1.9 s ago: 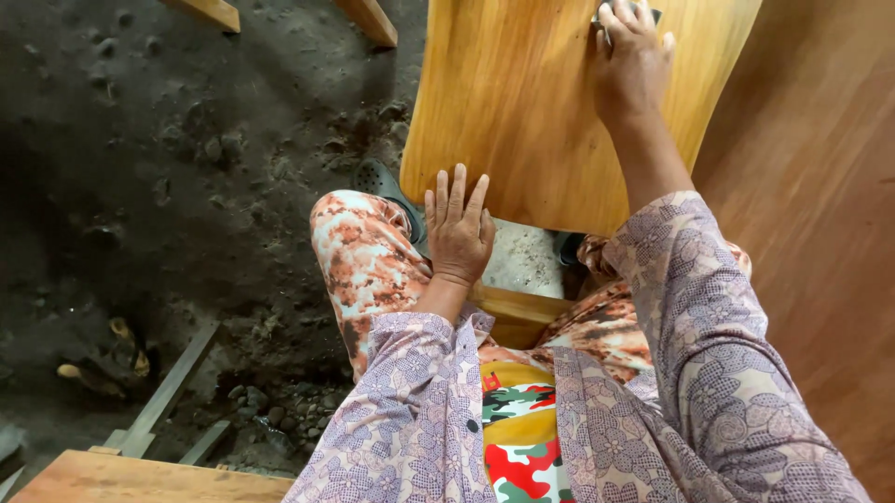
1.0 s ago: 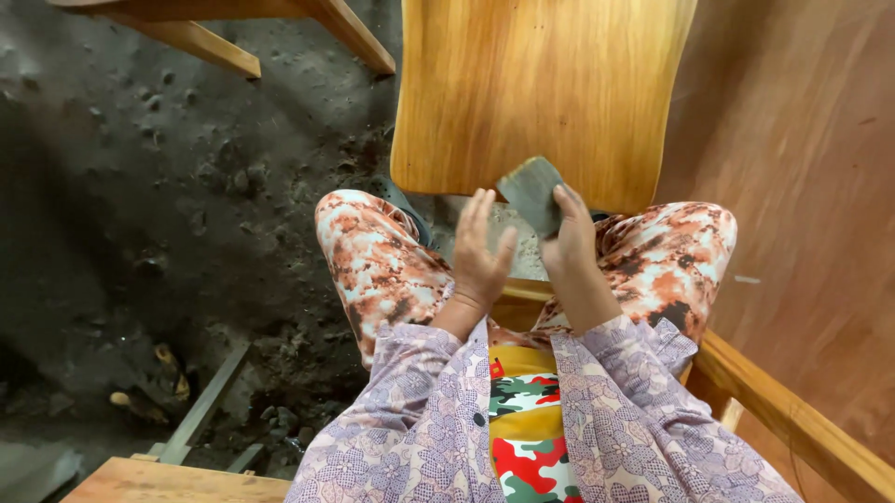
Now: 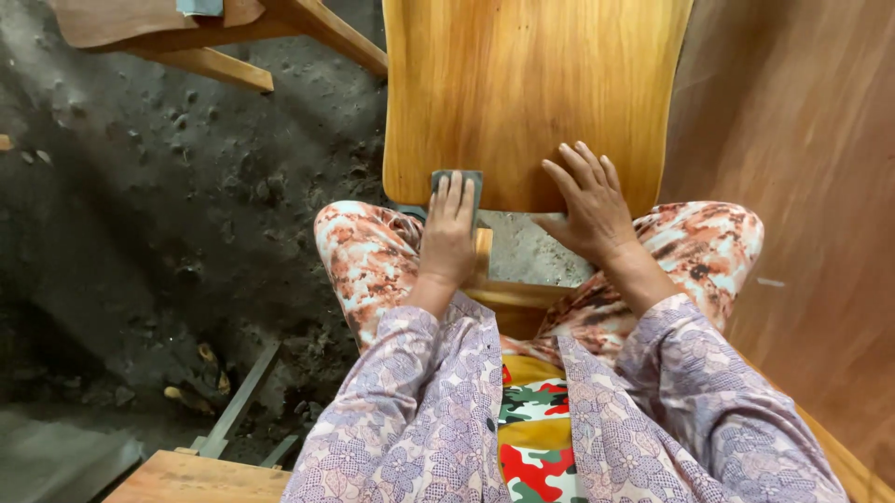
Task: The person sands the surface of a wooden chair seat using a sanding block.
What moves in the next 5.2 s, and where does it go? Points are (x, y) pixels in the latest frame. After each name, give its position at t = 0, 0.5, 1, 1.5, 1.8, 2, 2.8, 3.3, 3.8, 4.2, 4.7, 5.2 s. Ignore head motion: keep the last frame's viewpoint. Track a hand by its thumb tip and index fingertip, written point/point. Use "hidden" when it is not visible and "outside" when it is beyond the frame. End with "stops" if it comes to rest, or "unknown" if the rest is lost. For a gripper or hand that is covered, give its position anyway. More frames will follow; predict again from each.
gray sanding block: (456, 196) (458, 74) (467, 178) (477, 48) (475, 173) (480, 116) (476, 170) (478, 18) (484, 127) (487, 2) (487, 134) (487, 50)
left hand: (472, 215)/(472, 182) (484, 91)/(473, 58) (488, 197)/(485, 167) (502, 68)/(492, 32) (497, 189)/(492, 156) (505, 135)/(499, 100) (501, 191)/(496, 155) (503, 37)/outside (507, 147)/(504, 110) (512, 29)/outside (511, 158)/(504, 119) (509, 74)/(502, 32)
right hand: (538, 220)/(544, 162) (554, 196)/(547, 153) (553, 208)/(543, 149) (554, 201)/(544, 150) (551, 196)/(544, 148) (556, 199)/(543, 148) (554, 199)/(543, 148) (558, 200)/(545, 148) (558, 194)/(546, 146) (561, 201)/(550, 150) (560, 186)/(549, 147) (559, 192)/(550, 148)

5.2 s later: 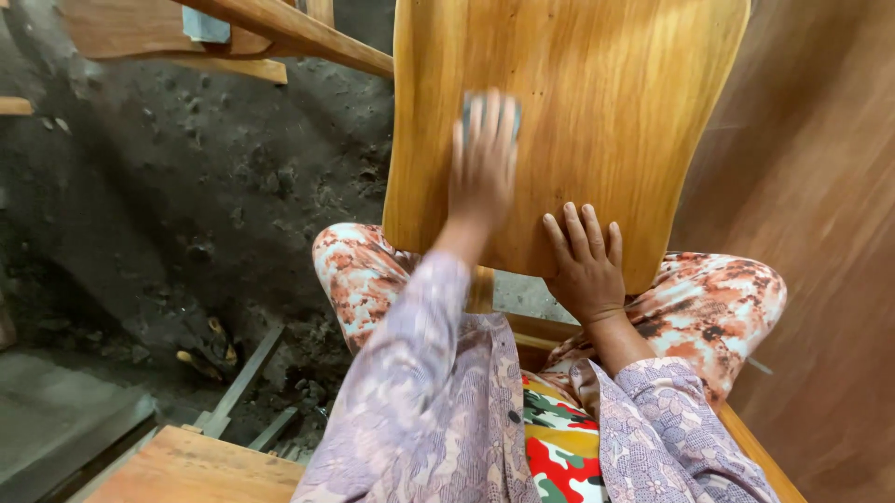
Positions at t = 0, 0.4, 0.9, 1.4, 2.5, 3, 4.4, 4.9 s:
gray sanding block: (491, 117) (492, 200) (495, 81) (455, 195) (431, 100) (406, 214) (403, 133) (399, 119)
left hand: (512, 144)/(509, 100) (512, 220)/(515, 183) (517, 104)/(514, 64) (477, 219)/(470, 179) (452, 121)/(440, 77) (427, 238)/(419, 201) (408, 152)/(397, 119) (407, 138)/(391, 109)
right hand: (554, 260)/(548, 218) (554, 256)/(542, 215) (523, 280)/(542, 221) (583, 136)/(629, 89) (587, 137)/(624, 94) (583, 135)/(620, 93) (593, 144)/(637, 105) (582, 129)/(624, 83)

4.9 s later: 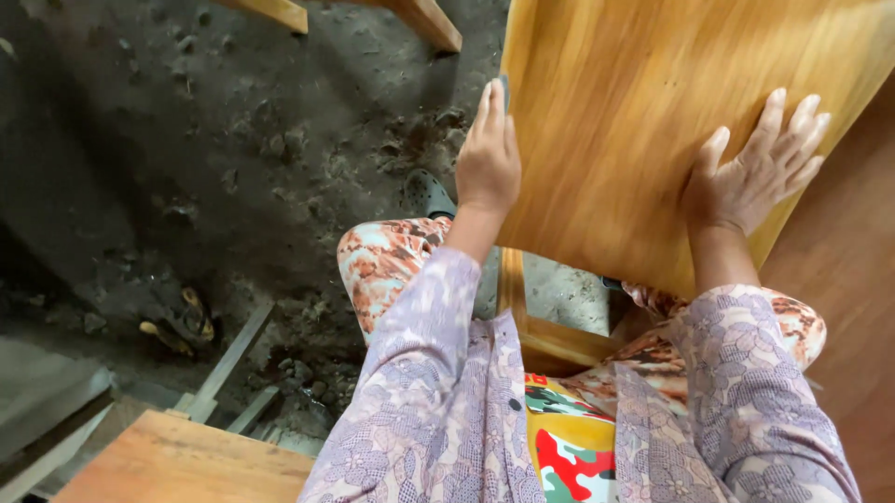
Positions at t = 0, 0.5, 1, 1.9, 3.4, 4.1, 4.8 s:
gray sanding block: (502, 98) (471, 226) (580, 241) (796, 193) (780, 262) (771, 148) (736, 244)
left hand: (507, 121)/(495, 85) (478, 249)/(467, 218) (552, 238)/(568, 232) (565, 153)/(547, 113) stops
right hand: (716, 136)/(779, 92) (717, 143)/(776, 99) (581, 311)/(608, 260) (776, 195)/(817, 164) (769, 265)/(794, 236) (722, 160)/(748, 124) (696, 256)/(712, 226)

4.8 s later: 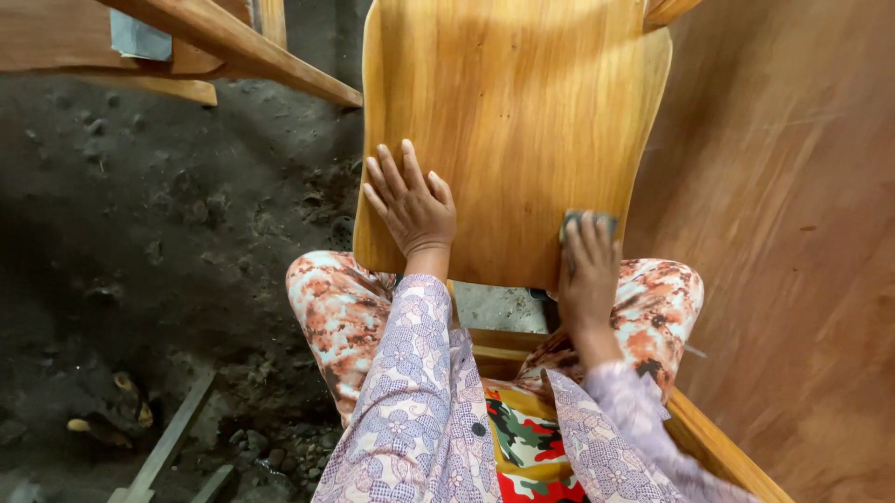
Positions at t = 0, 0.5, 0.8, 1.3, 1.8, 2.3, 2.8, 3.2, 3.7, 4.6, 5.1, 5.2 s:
gray sanding block: (589, 233) (647, 97) (567, 235) (603, 27) (572, 183) (591, 15) (526, 220) (516, 151) (531, 51) (532, 38) (494, 36) (498, 6)
right hand: (562, 249)/(566, 221) (612, 111)/(622, 76) (538, 252)/(544, 223) (574, 47)/(581, 9) (545, 203)/(549, 172) (560, 35)/outside (506, 240)/(503, 215) (498, 169)/(490, 145) (516, 80)/(510, 42) (516, 62)/(514, 20) (480, 60)/(475, 27) (479, 29)/outside

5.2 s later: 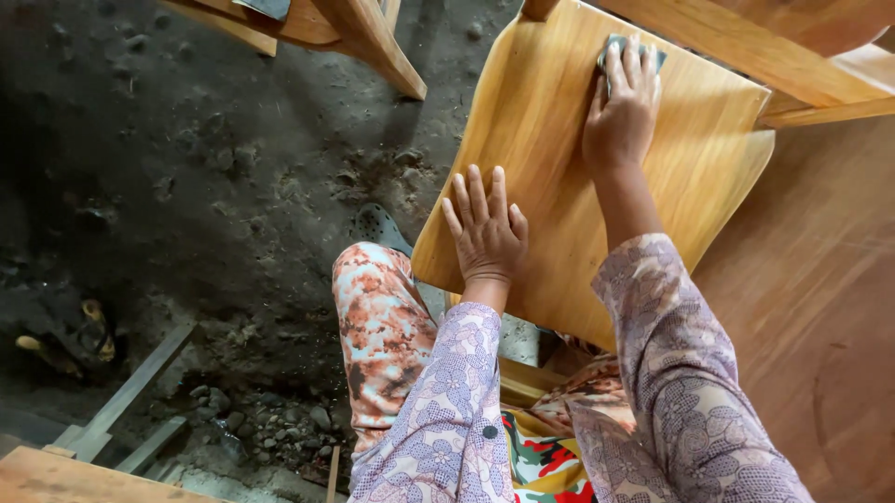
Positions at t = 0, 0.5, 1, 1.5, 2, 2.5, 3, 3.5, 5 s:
gray sanding block: (631, 61) (588, 172) (631, 45) (602, 229) (724, 89) (681, 200) (704, 190) (730, 194) (545, 327)
left hand: (513, 208)/(496, 170) (512, 208)/(496, 170) (513, 206)/(496, 170) (512, 206)/(497, 169) (514, 210)/(498, 171) (514, 208)/(498, 170) (515, 208)/(499, 168) (514, 207)/(499, 169) (558, 345)/(557, 330)
right hand: (604, 78)/(611, 45) (565, 191)/(567, 161) (605, 59)/(611, 27) (579, 247)/(584, 218) (693, 102)/(709, 68) (648, 210)/(667, 182) (677, 201)/(693, 168) (703, 204)/(719, 173) (576, 330)/(564, 327)

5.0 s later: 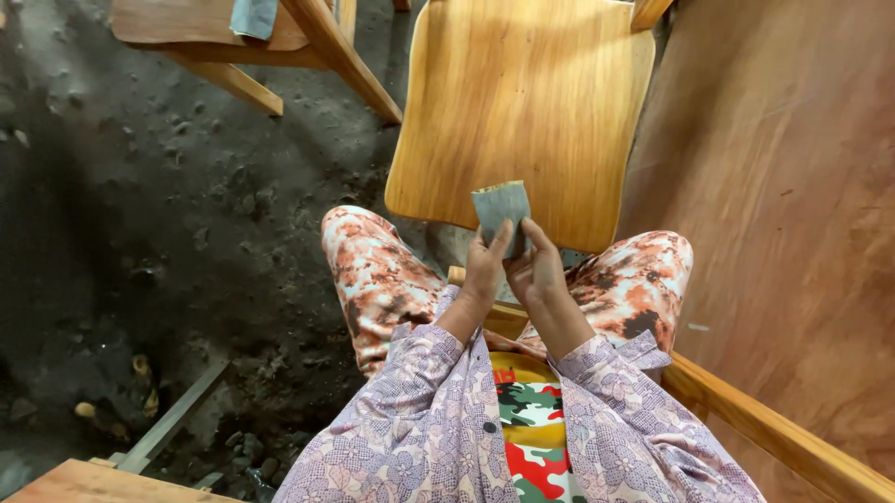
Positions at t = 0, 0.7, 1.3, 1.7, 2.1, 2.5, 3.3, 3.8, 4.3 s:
gray sanding block: (502, 217) (439, 211) (448, 183) (459, 114) (443, 149) (456, 109) (449, 123) (460, 47) (485, 21)
left hand: (512, 223)/(511, 214) (438, 227)/(437, 202) (462, 198)/(454, 169) (473, 125)/(466, 96) (456, 166)/(457, 141) (465, 123)/(465, 95) (460, 140)/(461, 115) (466, 66)/(468, 32) (502, 38)/outside
right hand: (529, 215)/(524, 222) (578, 163)/(593, 138) (574, 154)/(593, 128) (574, 149)/(593, 124) (587, 117)/(612, 83) (589, 94)/(621, 70) stops

